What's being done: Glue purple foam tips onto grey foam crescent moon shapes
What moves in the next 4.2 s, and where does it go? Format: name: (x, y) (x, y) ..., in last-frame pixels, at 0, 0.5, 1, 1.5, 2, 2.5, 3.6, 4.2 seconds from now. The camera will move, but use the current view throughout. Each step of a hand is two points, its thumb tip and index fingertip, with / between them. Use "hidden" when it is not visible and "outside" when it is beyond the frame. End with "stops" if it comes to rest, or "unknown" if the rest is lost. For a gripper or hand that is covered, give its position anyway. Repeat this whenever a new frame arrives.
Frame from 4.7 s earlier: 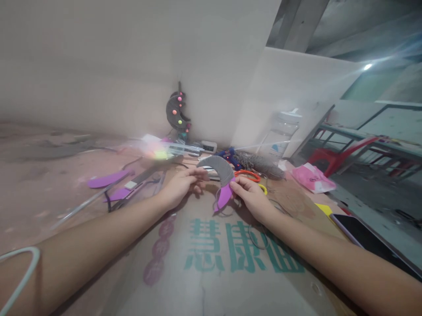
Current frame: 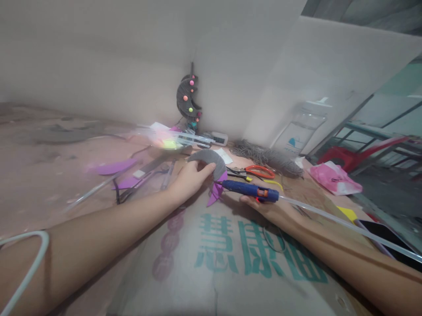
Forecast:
blue hot glue gun: hidden hidden (255, 188) (256, 186) (258, 183) (258, 181) (270, 154) (239, 147)

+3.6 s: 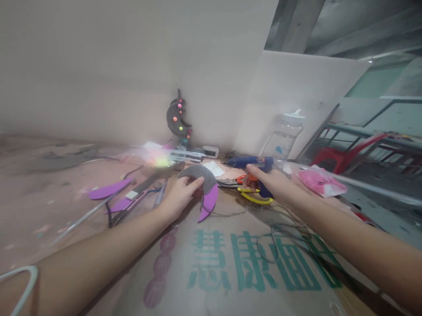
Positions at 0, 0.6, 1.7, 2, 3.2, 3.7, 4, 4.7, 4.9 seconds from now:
grey and purple foam crescent: (209, 181) (209, 180) (209, 181) (210, 181) (210, 179) (209, 181) (210, 183) (215, 191) (216, 191)
blue hot glue gun: (253, 165) (229, 158) (231, 160) (235, 157) (225, 162) stops
left hand: (207, 177)/(203, 187) (208, 177)/(201, 187) (207, 178)/(202, 187) (206, 178)/(202, 187) (207, 177)/(202, 187) (206, 177)/(202, 188) (206, 180)/(204, 190) (213, 187)/(210, 195) (213, 188)/(211, 196)
right hand: (245, 165)/(245, 183) (228, 165)/(230, 164) (239, 166)/(238, 165) (244, 162)/(241, 163) (231, 181)/(229, 182) (220, 211)/(219, 210) (229, 190)/(229, 196) (230, 189)/(230, 193) (230, 188)/(229, 191)

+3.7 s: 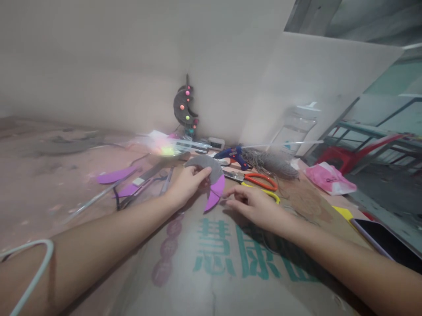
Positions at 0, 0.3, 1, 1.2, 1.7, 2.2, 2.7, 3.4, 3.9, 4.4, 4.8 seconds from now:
grey and purple foam crescent: (216, 172) (217, 174) (222, 182) (223, 182) (224, 184) (230, 178) (230, 177) (224, 180) (224, 179) (224, 179) (226, 182)
left hand: (213, 168)/(209, 178) (213, 171)/(211, 181) (220, 178)/(217, 186) (220, 179)/(217, 187) (223, 180)/(215, 190) (228, 197)/(226, 193) (228, 194)/(227, 194) (223, 182)/(210, 191) (223, 182)/(211, 191) (223, 180)/(209, 189) (226, 185)/(214, 194)
right hand: (227, 202)/(224, 201) (236, 182)/(236, 188) (237, 181)/(236, 185) (237, 181)/(235, 184) (232, 186)/(232, 193) (237, 182)/(236, 189) (236, 182)/(236, 189) (234, 184)/(231, 192) (233, 186)/(233, 192) (233, 186)/(229, 191) (234, 184)/(235, 193)

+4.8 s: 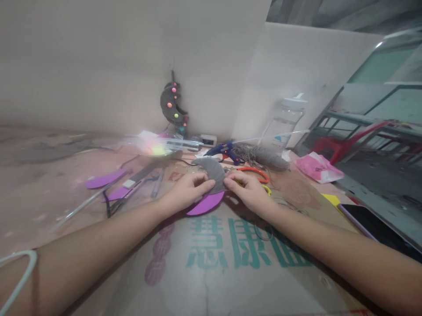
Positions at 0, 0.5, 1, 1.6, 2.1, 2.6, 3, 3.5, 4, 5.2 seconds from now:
left hand: (216, 181)/(206, 191) (219, 195)/(220, 183) (216, 190)/(215, 183) (215, 190)/(214, 184) (212, 191)/(216, 182) (213, 185)/(217, 176) (216, 187)/(216, 174) (215, 181)/(213, 189) (217, 186)/(213, 194) (217, 187)/(206, 198)
right hand: (225, 179)/(226, 188) (226, 178)/(227, 188) (224, 187)/(223, 186) (223, 188)/(224, 188) (223, 187)/(225, 188) (228, 177)/(225, 181) (224, 180)/(221, 184) (223, 181)/(220, 185) (224, 178)/(225, 187) (221, 185)/(223, 192)

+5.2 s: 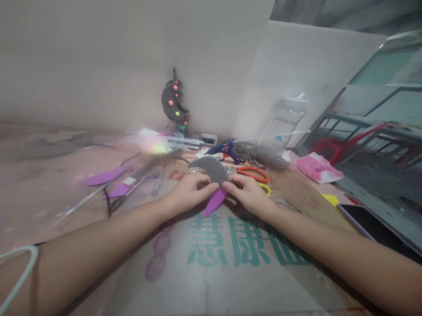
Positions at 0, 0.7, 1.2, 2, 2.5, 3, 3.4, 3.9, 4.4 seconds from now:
left hand: (218, 186)/(207, 196) (218, 185)/(207, 195) (219, 186)/(209, 196) (219, 187)/(206, 198) (220, 186)/(206, 195) (217, 181)/(204, 191) (212, 172)/(199, 184) (214, 177)/(203, 188) (217, 181)/(205, 191)
right hand: (222, 184)/(223, 190) (228, 174)/(228, 185) (224, 179)/(229, 187) (225, 178)/(228, 187) (226, 175)/(226, 186) (225, 178)/(226, 187) (222, 180)/(226, 184) stops

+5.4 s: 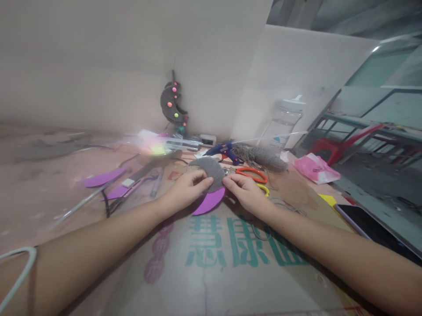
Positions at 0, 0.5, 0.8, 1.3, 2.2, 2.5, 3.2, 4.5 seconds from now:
grey and purple foam crescent: (216, 177) (214, 174) (215, 171) (213, 170) (205, 169) (206, 171) (203, 167) hidden
blue hot glue gun: (224, 150) (224, 150) (224, 150) (224, 150) (224, 150) (225, 148) (253, 153) (280, 135)
left hand: (214, 179)/(204, 189) (211, 175)/(204, 186) (210, 174)/(205, 184) (212, 173)/(208, 185) (209, 169)/(208, 172) (210, 169)/(207, 173) (205, 167)/(200, 171) unknown
right hand: (223, 178)/(223, 189) (219, 184)/(221, 188) (218, 187)/(215, 184) (228, 182)/(228, 185) (239, 164)/(238, 154) (222, 156)/(224, 153) (243, 163)/(239, 164) (269, 148)/(264, 154)

